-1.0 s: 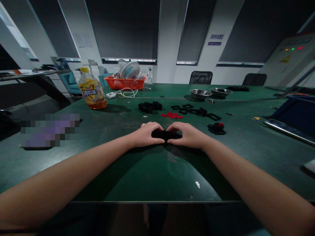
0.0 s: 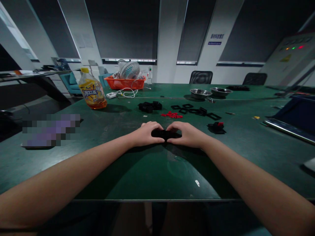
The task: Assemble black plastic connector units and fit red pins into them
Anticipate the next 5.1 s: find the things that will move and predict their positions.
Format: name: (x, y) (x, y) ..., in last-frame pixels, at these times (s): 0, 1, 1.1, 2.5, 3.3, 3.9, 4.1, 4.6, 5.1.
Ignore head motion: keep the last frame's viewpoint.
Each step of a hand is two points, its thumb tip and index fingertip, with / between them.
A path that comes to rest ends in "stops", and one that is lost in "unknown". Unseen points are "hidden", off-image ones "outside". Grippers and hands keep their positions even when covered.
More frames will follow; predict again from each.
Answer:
right hand: (169, 140)/(166, 133) (171, 125)/(180, 134) (171, 125)/(180, 134) (168, 141)/(166, 134) stops

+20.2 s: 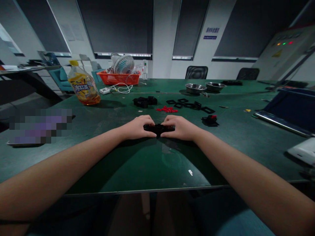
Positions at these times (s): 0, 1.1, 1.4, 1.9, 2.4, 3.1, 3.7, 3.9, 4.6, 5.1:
small red pin: hidden hidden hidden hidden (157, 113) (163, 115) (157, 119) (157, 119) (160, 117) (162, 121)
left hand: (156, 136)/(154, 130) (155, 117)/(153, 115) (157, 113)/(158, 108) (160, 112)/(163, 114) (155, 115)/(159, 109) (162, 120)/(165, 112) (156, 122)/(158, 120) (154, 121)/(157, 120) (156, 123)/(160, 121) (157, 126)/(159, 126)
right hand: (161, 136)/(160, 130) (168, 115)/(175, 126) (167, 118)/(173, 128) (174, 123)/(171, 121) (177, 123)/(173, 118) (166, 117)/(160, 116) (165, 120)/(157, 118) (161, 121)/(156, 118) (162, 118)/(160, 115) (163, 122)/(160, 119)

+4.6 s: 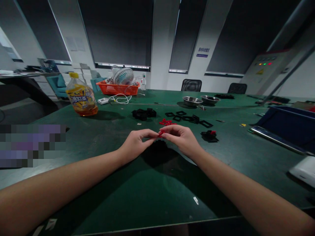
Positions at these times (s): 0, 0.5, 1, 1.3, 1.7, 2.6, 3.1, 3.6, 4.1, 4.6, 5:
small red pin: (160, 134) (162, 137) (161, 139) stops
left hand: (156, 140)/(160, 137) (157, 143)/(158, 141) (158, 151)/(158, 142) stops
right hand: (163, 135)/(160, 132) (163, 139)/(160, 135) (164, 139)/(158, 137) (163, 140)/(158, 138) (162, 140)/(157, 138) (162, 140)/(157, 139) stops

